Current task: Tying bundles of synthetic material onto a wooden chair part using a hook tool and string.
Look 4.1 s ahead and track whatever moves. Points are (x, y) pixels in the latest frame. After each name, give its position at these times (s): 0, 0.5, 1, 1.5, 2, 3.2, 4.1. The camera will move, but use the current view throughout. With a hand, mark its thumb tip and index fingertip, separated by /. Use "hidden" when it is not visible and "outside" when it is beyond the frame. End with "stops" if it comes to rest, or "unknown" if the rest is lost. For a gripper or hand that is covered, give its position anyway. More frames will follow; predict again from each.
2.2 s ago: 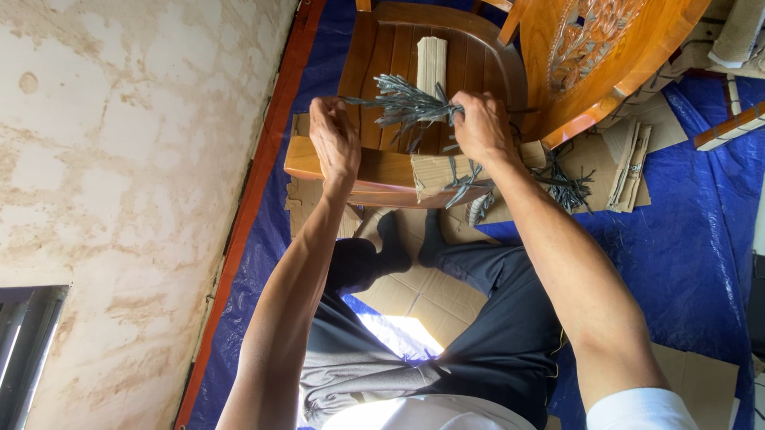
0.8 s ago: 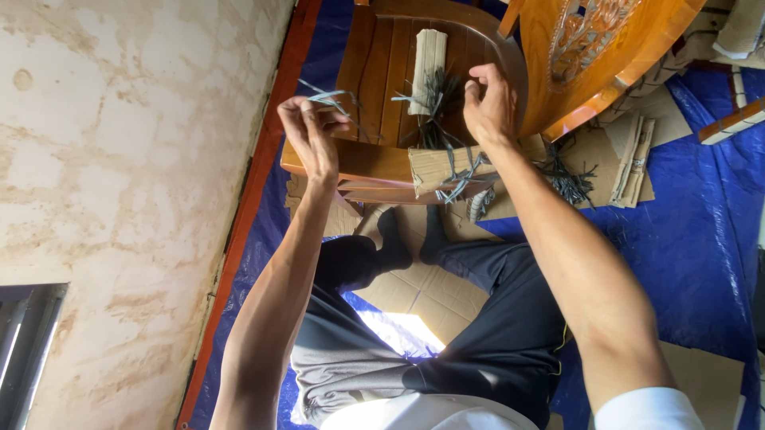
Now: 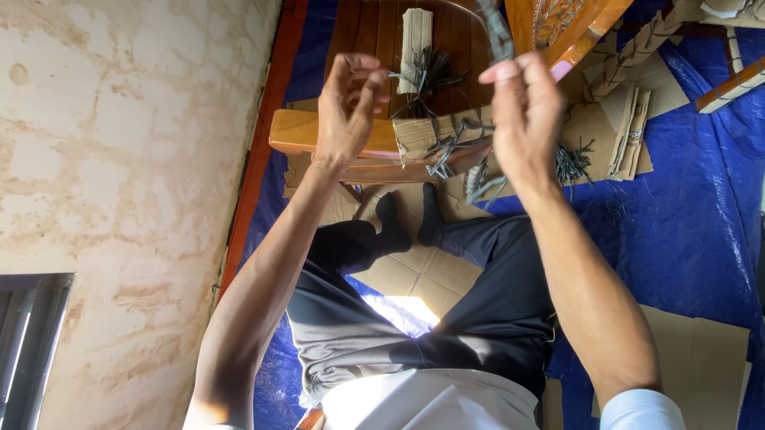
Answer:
pale folded cardboard strip: (415, 50) (415, 50) (415, 50) (432, 26) outside (342, 148) (347, 148)
gray plastic string: (500, 42) (484, 67) (502, 62) (486, 77) (488, 85) (368, 123) (399, 74)
left hand: (372, 74)/(372, 66) (407, 126)/(401, 114) (438, 44)/(414, 30) (438, 32)/(432, 37) outside (335, 135)/(326, 120) (396, 165)/(385, 124)
right hand: (501, 69)/(486, 83) (487, 76)/(487, 88) (500, 69)/(504, 76) (490, 91)/(492, 96) (490, 93)/(492, 102) (386, 132)/(390, 137) (415, 77)/(409, 84)

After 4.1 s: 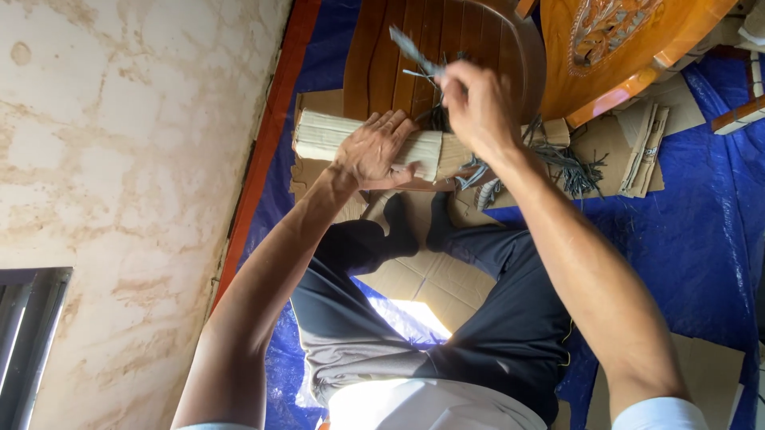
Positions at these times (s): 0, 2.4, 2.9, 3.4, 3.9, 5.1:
gray plastic string: (434, 72) hidden (405, 228) (401, 208) (402, 201) (412, 171)
left hand: (419, 167)/(408, 122) (418, 133)/(407, 124) (420, 126)/(412, 126) (421, 128)/(411, 126) (438, 104)/(422, 108) (421, 86)/(430, 88)

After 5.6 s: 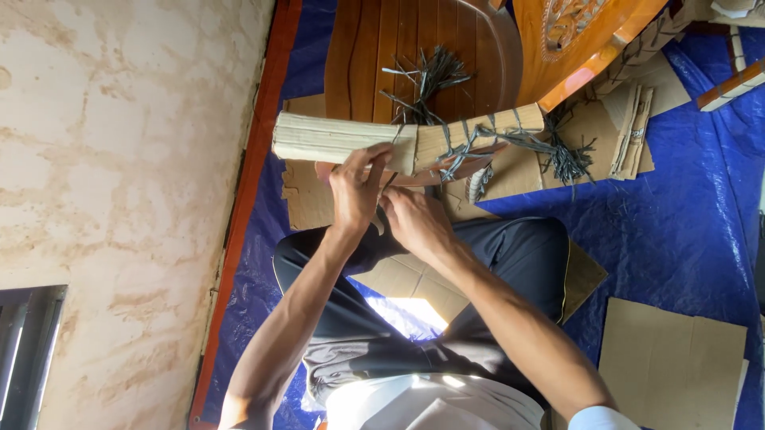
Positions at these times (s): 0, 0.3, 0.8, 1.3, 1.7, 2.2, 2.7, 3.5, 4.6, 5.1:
gray plastic string: (392, 152) (391, 155) (389, 150) (386, 148) (392, 149) (390, 156) (395, 162) (404, 169) (409, 152) (405, 153)
left hand: (386, 157)/(387, 145) (389, 171)/(387, 154) (386, 160)/(384, 149) (383, 152)/(382, 140) (389, 151)/(386, 143) (382, 170)/(372, 159) (393, 167)/(382, 140) (391, 171)/(387, 170) (397, 181)/(397, 189) (395, 181)/(395, 190)
right hand: (389, 198)/(387, 196) (386, 154)/(397, 162) (399, 156)/(397, 151) (395, 151)/(393, 148) (394, 158)/(401, 162) (394, 150)/(394, 160) (403, 164)/(398, 161) (409, 163)/(407, 160) (413, 157)/(416, 148) (407, 156)/(404, 158)

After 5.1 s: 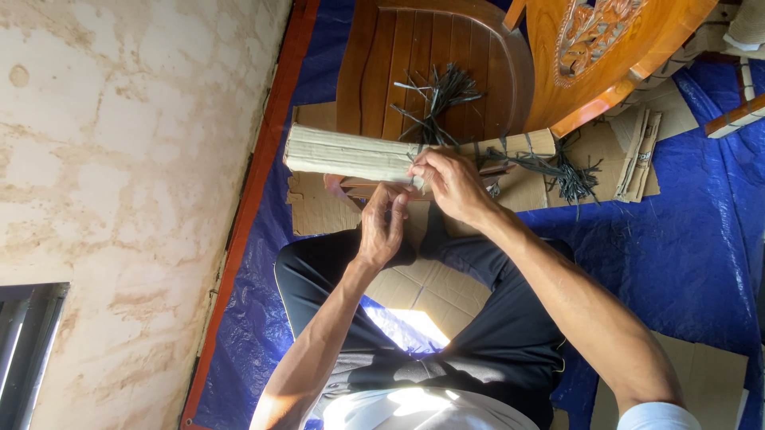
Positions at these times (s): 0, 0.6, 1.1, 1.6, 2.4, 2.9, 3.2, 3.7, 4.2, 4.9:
left hand: (404, 194)/(402, 203) (398, 177)/(392, 179) (398, 173)/(404, 153) (406, 185)/(403, 155) (399, 173)/(398, 153) (404, 170)/(410, 164) (403, 174)/(405, 166) (403, 182)/(400, 170) (382, 152)/(383, 148) (362, 129)/(360, 134)
right hand: (416, 170)/(413, 171) (410, 178)/(407, 175) (411, 176)/(417, 180) (413, 183)/(410, 178) (420, 177)/(417, 168) (416, 176)/(419, 171) (418, 178)/(421, 172) (425, 186)/(430, 181) (422, 178)/(430, 170) (437, 130)/(428, 118)

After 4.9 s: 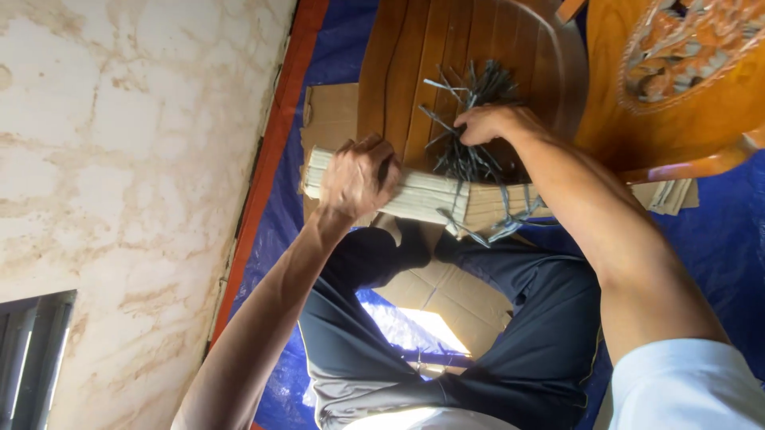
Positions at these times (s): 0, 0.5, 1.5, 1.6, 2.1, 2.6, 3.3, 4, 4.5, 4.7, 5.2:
gray plastic string: hidden (442, 115) (485, 65) (518, 95) (423, 308) (390, 238) (425, 213) (420, 194) (411, 204) (410, 205) (396, 200)
left hand: (394, 160)/(389, 162) (390, 158)/(385, 159) (393, 156)/(386, 160) (393, 154)/(386, 158) (422, 213)/(406, 165) (429, 198)/(415, 158) (430, 175)/(431, 172) (414, 217)/(408, 210) (409, 217)/(406, 209) stops
right hand: (468, 140)/(458, 124) (454, 127)/(457, 118) (492, 42)/(487, 44) (540, 54)/(533, 55) (436, 273)/(434, 276) (412, 200)/(412, 199) (418, 238)/(403, 243) (427, 205)/(425, 210) (420, 210)/(410, 194) (421, 206)/(416, 201) (418, 209)/(417, 205)

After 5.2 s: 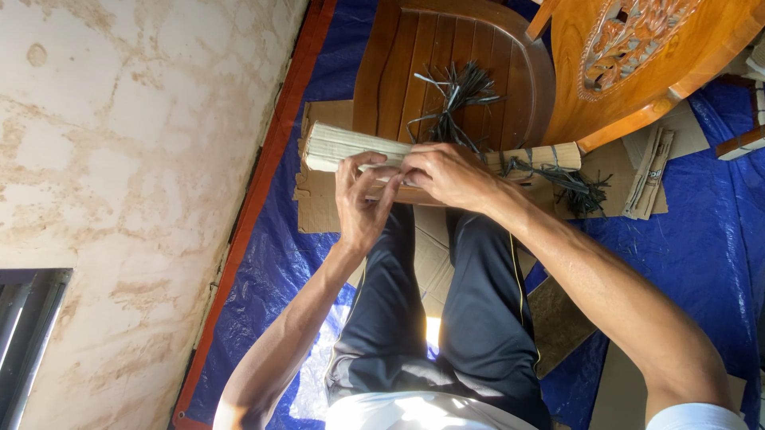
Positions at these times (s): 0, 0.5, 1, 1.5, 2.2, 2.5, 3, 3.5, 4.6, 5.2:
gray plastic string: (388, 167) (399, 166) (402, 174) (403, 176) (408, 179) (408, 186) (408, 172) (412, 173) (394, 170) (400, 171)
left hand: (398, 177)/(393, 170) (404, 187)/(392, 169) (380, 179)/(387, 179) (405, 188)/(403, 174) (397, 179)/(402, 198) (397, 177)/(400, 194) (375, 189)/(391, 186) (383, 186)/(399, 193) (392, 185)/(392, 182) (404, 176)/(395, 166)
right hand: (408, 179)/(407, 176) (406, 177)/(413, 182) (405, 176)/(414, 180) (403, 175)/(416, 180) (414, 183)/(410, 179) (416, 181)/(412, 179) (423, 167)/(422, 165) (420, 165)/(422, 165) (401, 177)/(402, 175) (401, 181)/(403, 177)

